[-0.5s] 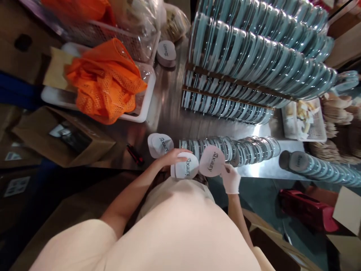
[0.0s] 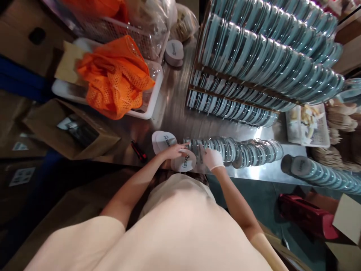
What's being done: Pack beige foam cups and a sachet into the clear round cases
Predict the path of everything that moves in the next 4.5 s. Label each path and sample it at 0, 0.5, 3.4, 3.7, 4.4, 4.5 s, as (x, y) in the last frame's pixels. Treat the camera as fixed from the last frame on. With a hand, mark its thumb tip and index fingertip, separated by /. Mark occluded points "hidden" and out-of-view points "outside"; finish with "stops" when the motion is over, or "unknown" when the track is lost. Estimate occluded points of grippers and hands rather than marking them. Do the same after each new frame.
stack of white printed cards: (184, 161) (184, 161) (167, 160) (165, 157) (159, 147) (159, 147)
left hand: (187, 156)/(187, 155) (186, 156)/(187, 154) (186, 151)/(175, 150) (172, 146)/(169, 144) (182, 146)/(176, 135) (190, 154)/(182, 139)
right hand: (204, 153)/(204, 156) (199, 152)/(194, 156) (186, 152)/(181, 152) unknown

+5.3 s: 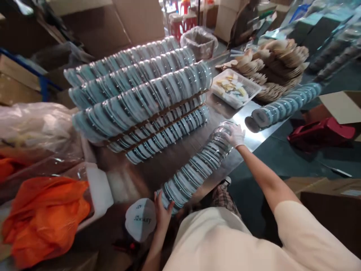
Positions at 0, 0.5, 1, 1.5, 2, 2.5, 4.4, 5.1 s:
row of clear round cases: (199, 167) (200, 154) (192, 167) stops
beige foam cup pair: hidden hidden hidden hidden hidden (266, 92) (314, 95) (324, 93)
left hand: (172, 200)/(162, 190) (185, 170)/(180, 166) unknown
right hand: (223, 133)/(228, 126) (243, 127)/(244, 121) (279, 179)/(276, 185) (300, 158)/(294, 158) (322, 107)/(315, 108) (270, 92)/(264, 94) (322, 90)/(318, 92) (327, 95)/(323, 91)

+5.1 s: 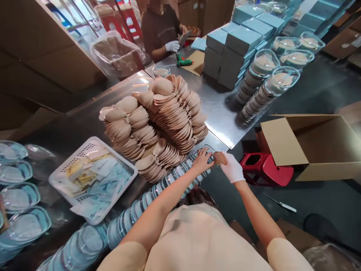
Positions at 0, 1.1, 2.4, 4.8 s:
beige foam cup pair: (220, 158) (212, 156) hidden hidden
left hand: (214, 162)/(214, 155) (211, 160)/(211, 159) (207, 158)/(207, 162) unknown
right hand: (222, 163)/(221, 152) (217, 159)/(217, 158) (210, 158)/(210, 152) (149, 162)/(151, 161)

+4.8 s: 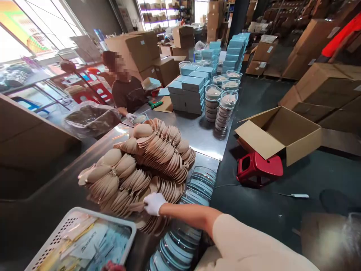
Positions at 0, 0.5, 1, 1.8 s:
beige foam cup pair: (138, 206) (142, 199) (188, 211) (225, 198)
right hand: (145, 208)/(147, 206) (145, 205)/(152, 205) (191, 213)/(191, 205) (226, 198)/(230, 186)

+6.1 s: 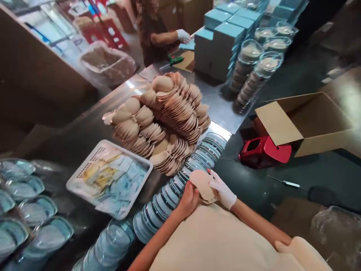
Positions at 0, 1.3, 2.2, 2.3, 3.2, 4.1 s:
beige foam cup pair: (202, 185) (206, 157) hidden hidden hidden hidden
beige foam cup pair: hidden hidden hidden hidden (156, 153) (179, 173)
left hand: (197, 193)/(198, 179) (205, 167)/(208, 156) (208, 164)/(209, 165) (210, 163)/(211, 159) (140, 171)/(136, 173) unknown
right hand: (207, 184)/(203, 171) (212, 163)/(207, 156) (209, 164)/(206, 164) (212, 162)/(210, 161) (157, 159)/(160, 156) (180, 181)/(183, 176)

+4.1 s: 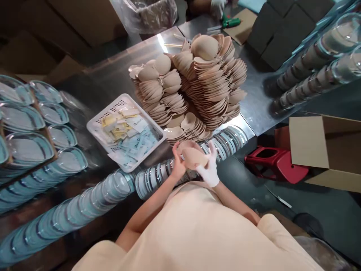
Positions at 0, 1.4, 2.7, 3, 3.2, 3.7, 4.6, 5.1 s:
beige foam cup pair: hidden hidden (180, 177) (198, 159) (204, 163) (214, 184) (199, 153) hidden
small pale blue sachet: hidden hidden (184, 156) (184, 163) (189, 165) (206, 178) hidden hidden
right hand: (193, 165)/(196, 161) (216, 154)/(213, 148) (184, 181)/(186, 178) (199, 163)/(201, 154) (206, 166)/(205, 157) (217, 183)/(214, 167) (202, 155)/(200, 146) (177, 133)/(179, 131)

